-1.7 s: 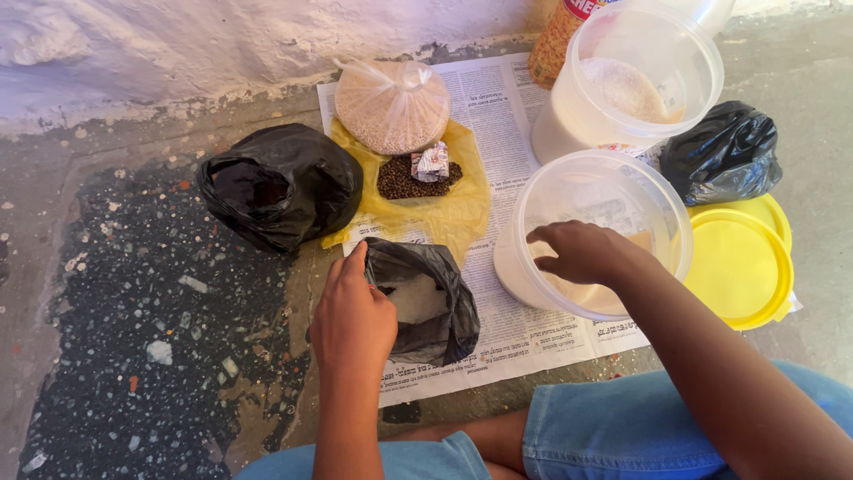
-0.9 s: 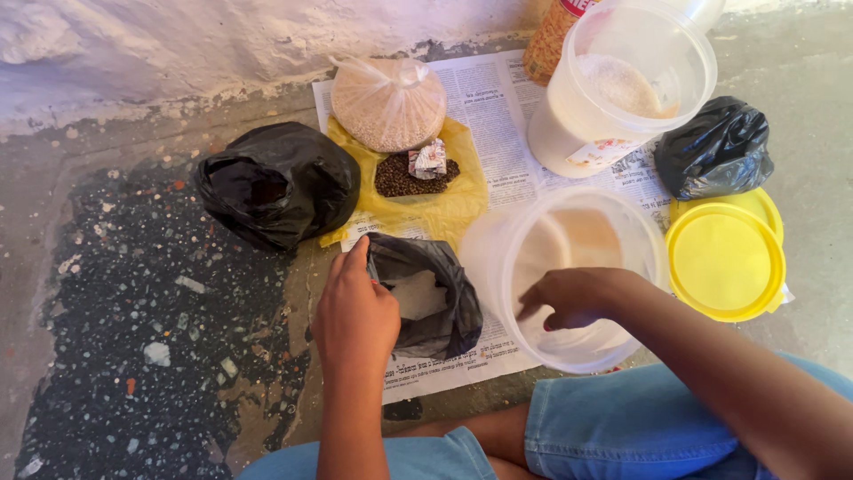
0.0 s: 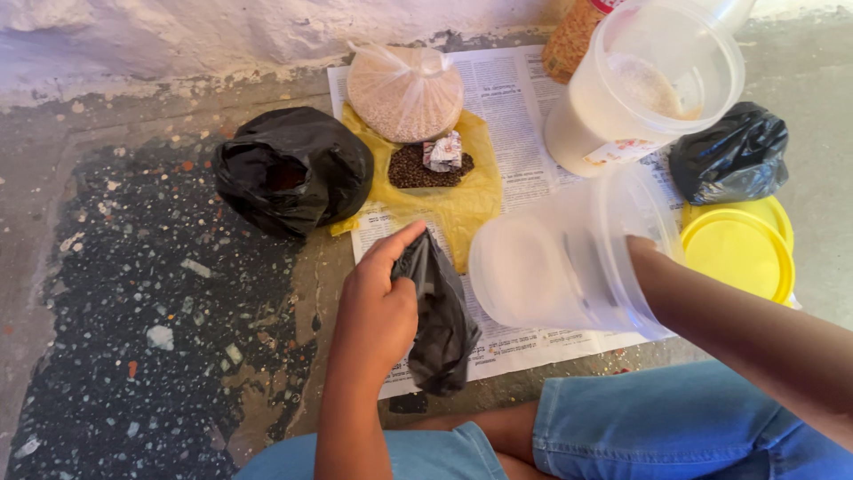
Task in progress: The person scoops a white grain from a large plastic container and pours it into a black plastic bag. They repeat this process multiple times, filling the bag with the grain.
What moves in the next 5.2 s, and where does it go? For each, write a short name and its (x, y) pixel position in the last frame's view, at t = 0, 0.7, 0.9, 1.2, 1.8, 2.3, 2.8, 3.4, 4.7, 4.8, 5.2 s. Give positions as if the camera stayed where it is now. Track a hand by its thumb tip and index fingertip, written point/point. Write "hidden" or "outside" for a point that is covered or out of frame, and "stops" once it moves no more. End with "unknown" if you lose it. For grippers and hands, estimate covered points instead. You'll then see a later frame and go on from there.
clear plastic tub with a little white grain: (573, 260) (534, 263) (564, 237) (606, 249) (606, 249) (606, 249) (606, 249) (606, 249) (642, 288) (643, 289) (651, 293)
small black plastic bag with white grain: (435, 313) (431, 311) (449, 317) (463, 308) (465, 300) (467, 315) (473, 318) (478, 316) (460, 313) stops
left hand: (396, 283)/(417, 222) (397, 275)/(403, 223) (414, 293)/(428, 233) (419, 287)/(428, 224) (416, 297)/(444, 299) (420, 313)/(428, 280) (429, 295)/(439, 261) (431, 288)/(431, 261) (598, 354)/(537, 295) (601, 356)/(541, 294) (606, 356)/(544, 294)
right hand: (571, 281)/(562, 248) (570, 352)/(543, 315) (627, 303)/(605, 297) (604, 335)/(583, 293) (508, 325)/(486, 295) (505, 353)/(476, 280) (521, 319)/(508, 306) (589, 301)/(570, 263) (611, 281)/(595, 245) (608, 282)/(600, 256) (564, 317)/(556, 310)

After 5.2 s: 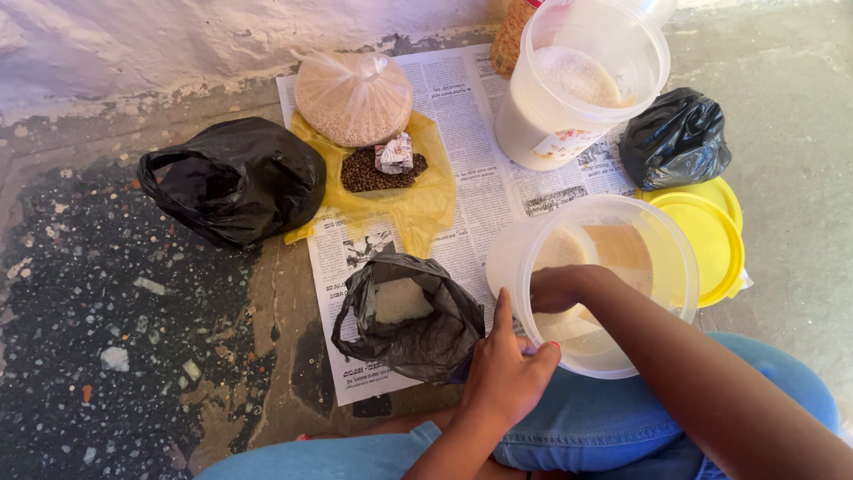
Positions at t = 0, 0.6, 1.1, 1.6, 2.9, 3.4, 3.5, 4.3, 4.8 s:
clear plastic tub with a little white grain: (592, 283) (588, 265) (568, 253) (568, 253) (568, 253) (568, 253) (568, 253) (568, 253) (581, 263)
small black plastic bag with white grain: (411, 317) (411, 317) (411, 317) (419, 322) (414, 326) (407, 320) (406, 319) (403, 336) (403, 336)
left hand: (553, 348)/(495, 291) (553, 321)/(500, 278) (440, 281)/(410, 246) (363, 301)/(351, 281) (356, 306)/(338, 260) (357, 302)/(338, 259) (356, 300)/(338, 259) (375, 255)/(334, 234) (542, 295)/(466, 261)
right hand: (526, 311)/(520, 305) (523, 255)/(538, 263) (543, 238)/(567, 251) (510, 231)/(535, 237) (404, 296)/(398, 305) (493, 244)/(477, 254) (537, 236)/(526, 246) (553, 285)/(561, 278) (514, 276)/(516, 269)

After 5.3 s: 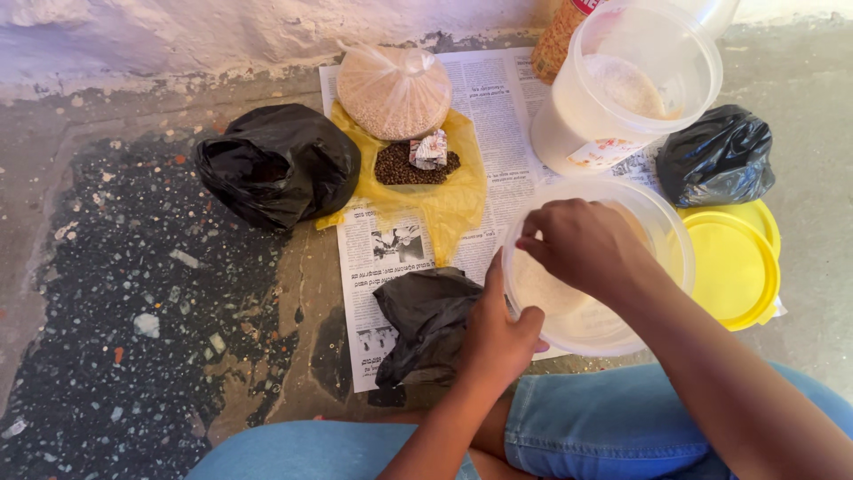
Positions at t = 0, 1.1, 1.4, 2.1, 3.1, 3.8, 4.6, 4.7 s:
clear plastic tub with a little white grain: (594, 267) (370, 201) (369, 206) (360, 204) stops
small black plastic bag with white grain: (426, 324) (434, 333) (444, 332) (497, 294) (552, 263) (517, 272) (527, 273) (523, 269)
left hand: (532, 314)/(504, 248) (348, 274)/(313, 237) (348, 273)/(315, 242) (443, 266)/(419, 246) (493, 289)/(494, 246) (494, 310)/(497, 306) (473, 291)/(478, 263) (464, 303)/(465, 263)
right hand: (531, 248)/(537, 242) (479, 312)/(521, 320) (505, 298)/(520, 315) (561, 241)/(599, 252) (634, 262)/(592, 251) (512, 276)/(505, 263) (512, 272)/(511, 264) (509, 260)/(496, 263)

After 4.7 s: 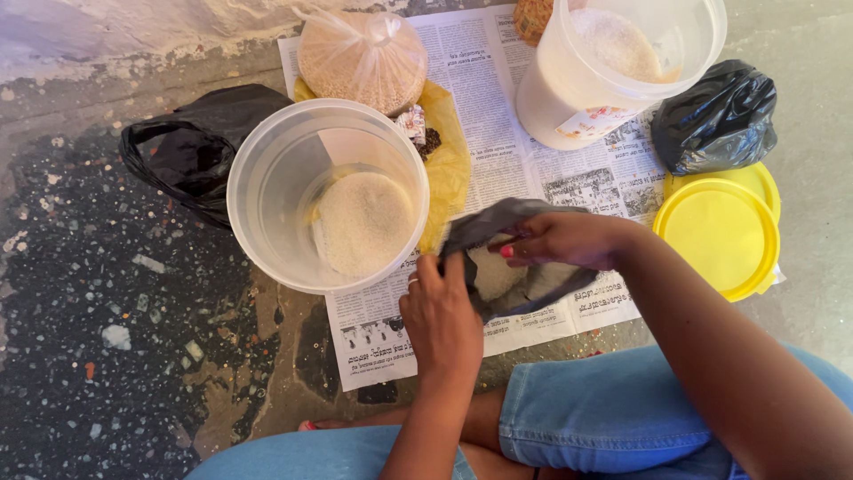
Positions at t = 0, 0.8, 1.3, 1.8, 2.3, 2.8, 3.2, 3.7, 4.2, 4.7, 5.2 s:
clear plastic tub with a little white grain: (332, 199) (332, 199) (332, 199) (332, 199) (332, 199) (332, 199) (332, 199) (332, 199) (302, 192) (359, 279) (373, 271)
small black plastic bag with white grain: (517, 261) (520, 269) (525, 272) (520, 271) (501, 246) (518, 266) (516, 264) (502, 278) stops
left hand: (455, 301)/(453, 258) (480, 279)/(467, 244) (471, 276)/(466, 237) (465, 277)/(467, 245) (449, 285)/(445, 243) (469, 283)/(447, 256) (481, 282)/(463, 255) (304, 244)/(224, 242) (286, 295)/(235, 253) (343, 367)/(268, 317) (356, 343)/(282, 287)
right hand: (502, 252)/(488, 253) (520, 245)/(491, 245) (505, 273)/(470, 250) (524, 250)/(507, 250) (526, 232)/(509, 212) (509, 225)/(517, 247) (518, 222)/(533, 243) (538, 211)/(541, 237) (542, 205)/(536, 218) (417, 279)/(408, 268) (348, 307)/(358, 299)

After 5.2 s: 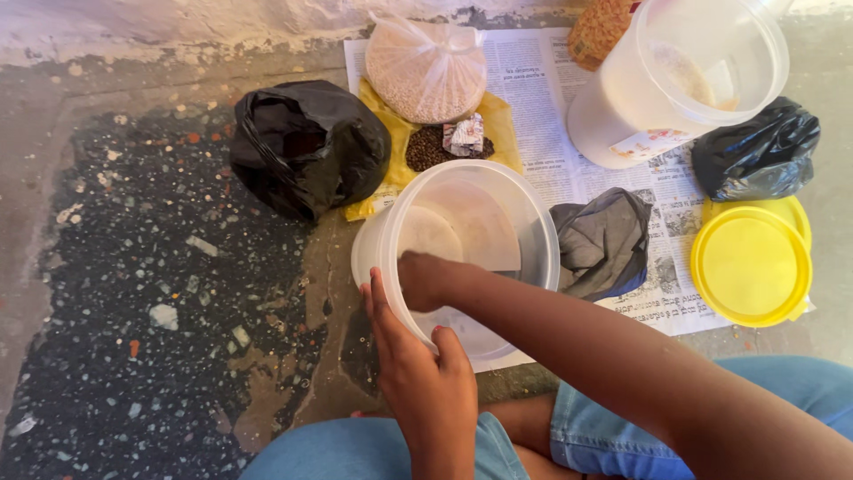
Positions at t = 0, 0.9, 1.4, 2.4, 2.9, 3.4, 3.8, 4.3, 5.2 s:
clear plastic tub with a little white grain: (453, 260) (459, 258) (465, 248) (482, 230) (483, 229) (485, 234) (485, 238) (480, 234) (480, 232)
left hand: (433, 328)/(368, 269) (434, 325)/(370, 270) (427, 313)/(366, 254) (425, 220)/(399, 193) (429, 222)/(398, 191) (441, 216)/(412, 184) (443, 218)/(413, 183) (445, 219)/(413, 185) (439, 214)/(410, 179)
right hand: (390, 301)/(397, 296) (478, 241)/(511, 243) (581, 248)/(568, 253) (601, 237)/(591, 236) (590, 241)/(584, 240) (534, 253)/(527, 247) (443, 283)/(447, 260) (416, 274)/(404, 257) (586, 244)/(581, 250)

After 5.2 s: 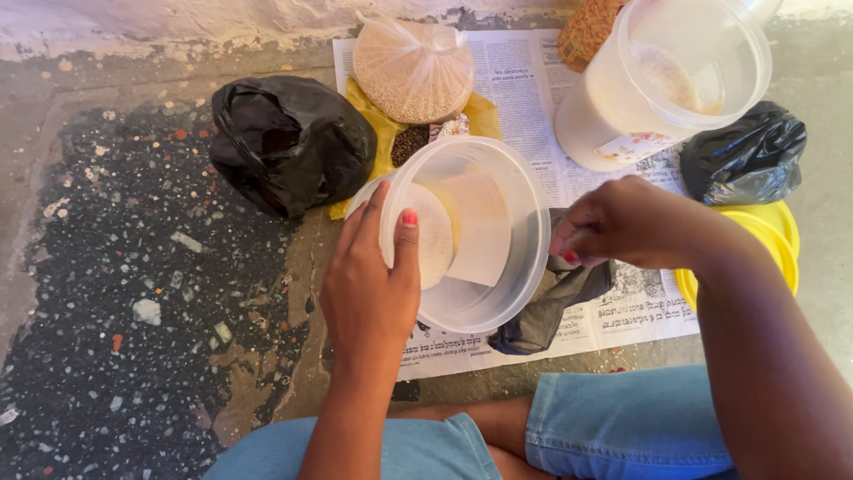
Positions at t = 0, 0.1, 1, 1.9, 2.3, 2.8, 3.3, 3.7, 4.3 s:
small black plastic bag with white grain: (558, 284) (558, 284) (567, 282) (571, 258) stops
right hand: (561, 247)/(557, 253) (570, 253)/(568, 257) (569, 251)/(560, 252) (534, 263)/(540, 260) (561, 236)/(552, 237) (572, 231)/(565, 227) (576, 250)/(568, 253) (560, 242)/(560, 241) (511, 285)/(497, 260)

